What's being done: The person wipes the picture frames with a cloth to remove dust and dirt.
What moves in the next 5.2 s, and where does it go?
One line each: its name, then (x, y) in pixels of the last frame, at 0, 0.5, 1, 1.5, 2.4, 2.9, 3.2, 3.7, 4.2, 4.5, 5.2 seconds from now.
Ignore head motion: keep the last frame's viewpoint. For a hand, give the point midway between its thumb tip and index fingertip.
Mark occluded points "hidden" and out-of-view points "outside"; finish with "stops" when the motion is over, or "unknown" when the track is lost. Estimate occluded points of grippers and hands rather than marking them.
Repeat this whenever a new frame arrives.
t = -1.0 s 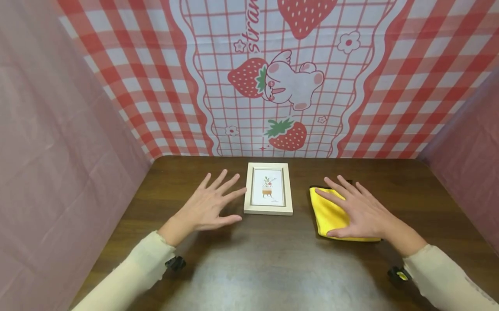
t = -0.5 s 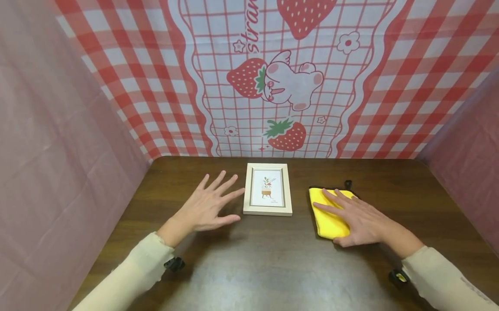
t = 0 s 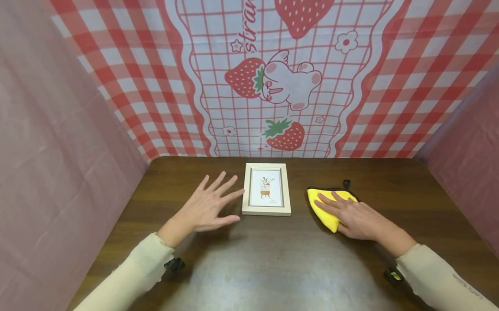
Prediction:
yellow cloth with black trim: (335, 207) (335, 207) (335, 205) (333, 200) (330, 195) (330, 195) (329, 195) (327, 190) (320, 181) (312, 175) (298, 172)
left hand: (246, 203) (247, 196) (253, 188) unknown
right hand: (329, 213) (330, 214) (333, 210) (336, 201) (336, 197) (335, 197) (334, 196) (331, 189) (320, 176) (312, 171) (297, 166)

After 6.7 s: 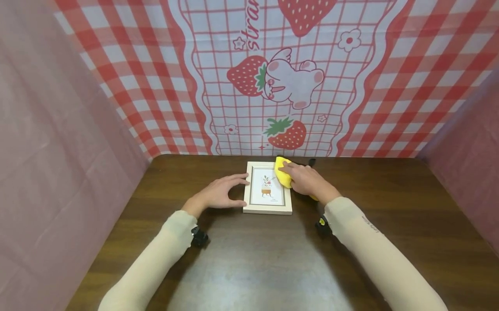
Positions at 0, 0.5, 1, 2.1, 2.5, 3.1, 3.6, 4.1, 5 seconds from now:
yellow cloth with black trim: (290, 175) (290, 178) (291, 185) (293, 199) (292, 195) (290, 185) (290, 178) (290, 176) (290, 186)
right hand: (288, 174) (288, 177) (289, 188) (291, 204) (291, 199) (289, 186) (288, 176) (288, 174) (288, 187)

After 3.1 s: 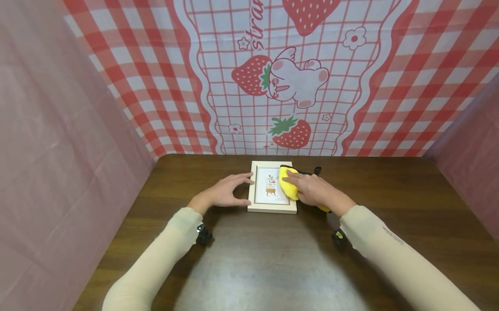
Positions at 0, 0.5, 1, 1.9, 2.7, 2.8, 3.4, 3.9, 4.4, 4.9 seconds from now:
yellow cloth with black trim: (295, 184) (294, 177) (294, 175) (295, 185) (297, 201) (298, 201) (297, 196) (295, 183) (294, 176) (302, 172)
right hand: (293, 185) (293, 175) (292, 173) (293, 186) (294, 207) (294, 208) (295, 199) (291, 182) (292, 174) (297, 164)

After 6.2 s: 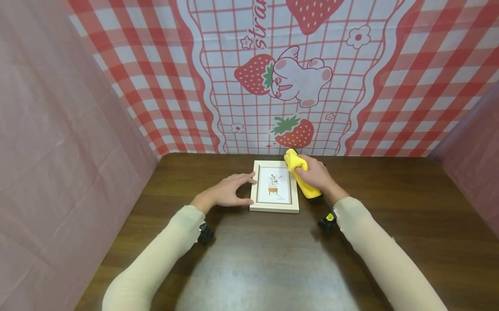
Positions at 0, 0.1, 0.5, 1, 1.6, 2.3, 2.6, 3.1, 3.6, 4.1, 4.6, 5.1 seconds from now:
yellow cloth with black trim: (302, 174) (302, 174) (300, 177) (301, 183) (301, 198) (302, 204) (302, 201) (301, 188) (299, 177) (299, 175) (299, 179) (300, 188)
right hand: (299, 163) (298, 165) (295, 169) (295, 178) (296, 191) (297, 196) (298, 193) (298, 181) (297, 168) (297, 166) (296, 171) (296, 181)

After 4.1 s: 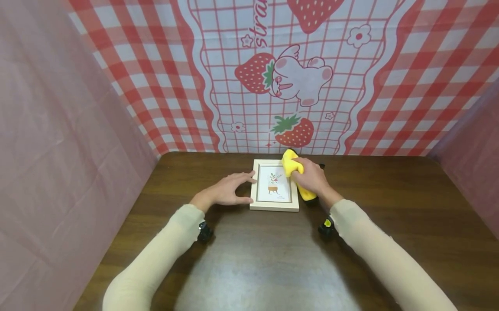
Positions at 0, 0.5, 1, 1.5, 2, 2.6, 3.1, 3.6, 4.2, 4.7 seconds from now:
yellow cloth with black trim: (299, 174) (298, 178) (300, 187) (300, 198) (301, 204) (301, 197) (299, 184) (299, 179) (298, 166) (293, 155)
right hand: (297, 165) (296, 170) (296, 180) (296, 192) (296, 198) (297, 190) (296, 178) (296, 172) (297, 156) (292, 149)

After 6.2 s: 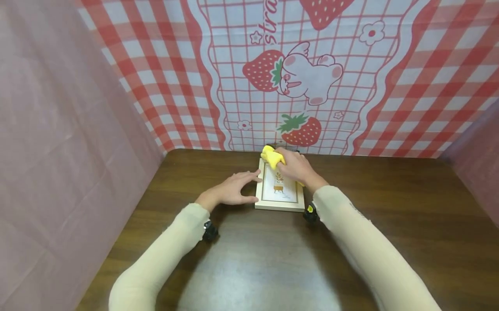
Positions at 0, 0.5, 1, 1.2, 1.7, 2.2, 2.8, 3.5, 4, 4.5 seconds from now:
yellow cloth with black trim: (279, 162) (268, 162) (273, 164) (279, 165) (289, 167) (291, 167) (280, 166) (271, 165) (282, 165) (288, 165)
right hand: (279, 157) (270, 158) (277, 160) (281, 161) (291, 164) (293, 164) (282, 165) (273, 165) (285, 165) (292, 162)

